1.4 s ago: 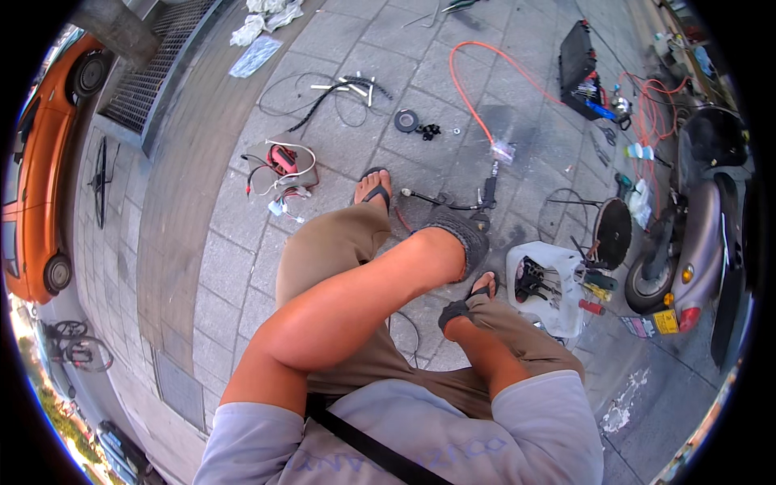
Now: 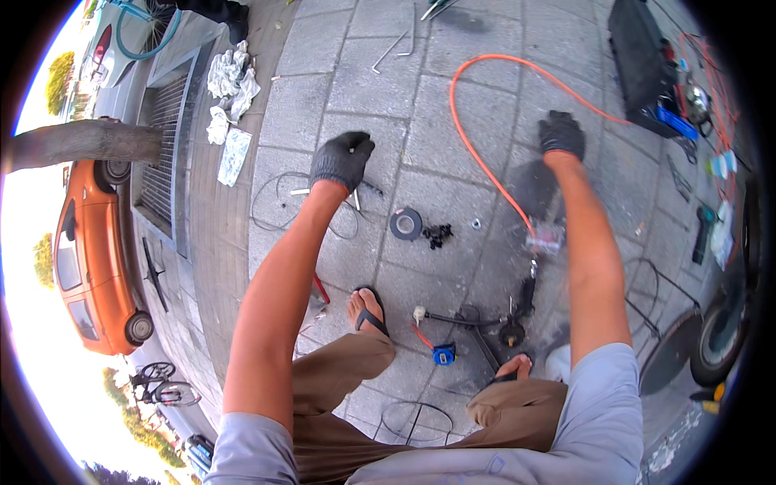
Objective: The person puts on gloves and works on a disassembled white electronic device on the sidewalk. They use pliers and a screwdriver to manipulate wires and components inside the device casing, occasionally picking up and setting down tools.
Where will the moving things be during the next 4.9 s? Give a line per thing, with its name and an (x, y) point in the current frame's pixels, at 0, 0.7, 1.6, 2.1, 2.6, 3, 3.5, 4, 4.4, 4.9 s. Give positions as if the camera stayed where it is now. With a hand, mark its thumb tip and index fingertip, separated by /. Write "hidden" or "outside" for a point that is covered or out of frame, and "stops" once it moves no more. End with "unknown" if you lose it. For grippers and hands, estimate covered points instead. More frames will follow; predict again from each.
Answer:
thin silver hex key: (388, 52) (393, 53) (446, 14) (448, 35) (412, 28) (367, 127) (356, 333) (463, 435) (522, 470) outside
large silver hex key: (412, 32) (412, 32) (412, 32) (412, 32) (404, 60) (393, 105) (344, 330) (421, 467) outside outside
dark hex key: hidden (442, 16) (442, 16) (440, 28) (416, 31) (388, 83) (283, 357) (478, 333) (558, 359) hidden
short white tube: (430, 10) (430, 10) (433, 9) (435, 9) (402, 6) stops
left hand: (371, 142)/(363, 135) (375, 68)/(370, 65) (438, 24)/(426, 22) (432, 41)/(421, 38) (418, 49)/(399, 55) (358, 187)/(371, 179) (356, 367)/(382, 367) (432, 434)/(455, 419) (486, 481)/(506, 458) outside
right hand: (544, 124)/(552, 121) (552, 122)/(557, 121) (552, 125)/(557, 123) (552, 123)/(557, 121) (552, 121)/(558, 119) (551, 120)/(556, 119) (455, 149)/(452, 147) (507, 361)/(502, 363) (568, 381)/(573, 369) (517, 484)/(517, 468)

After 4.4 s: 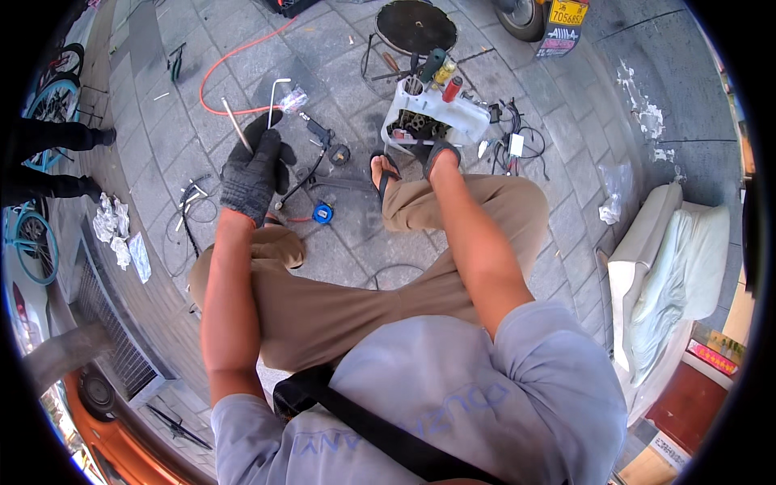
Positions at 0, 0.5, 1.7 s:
thin silver hex key: (273, 102) (304, 129) hidden
large silver hex key: (238, 126) (351, 145) (348, 193)
left hand: (272, 131)/(283, 122) (339, 153)/(350, 164) (320, 196)/(303, 186)
right hand: (428, 137)/(423, 130) (351, 134)/(337, 132) (368, 152)/(361, 161)

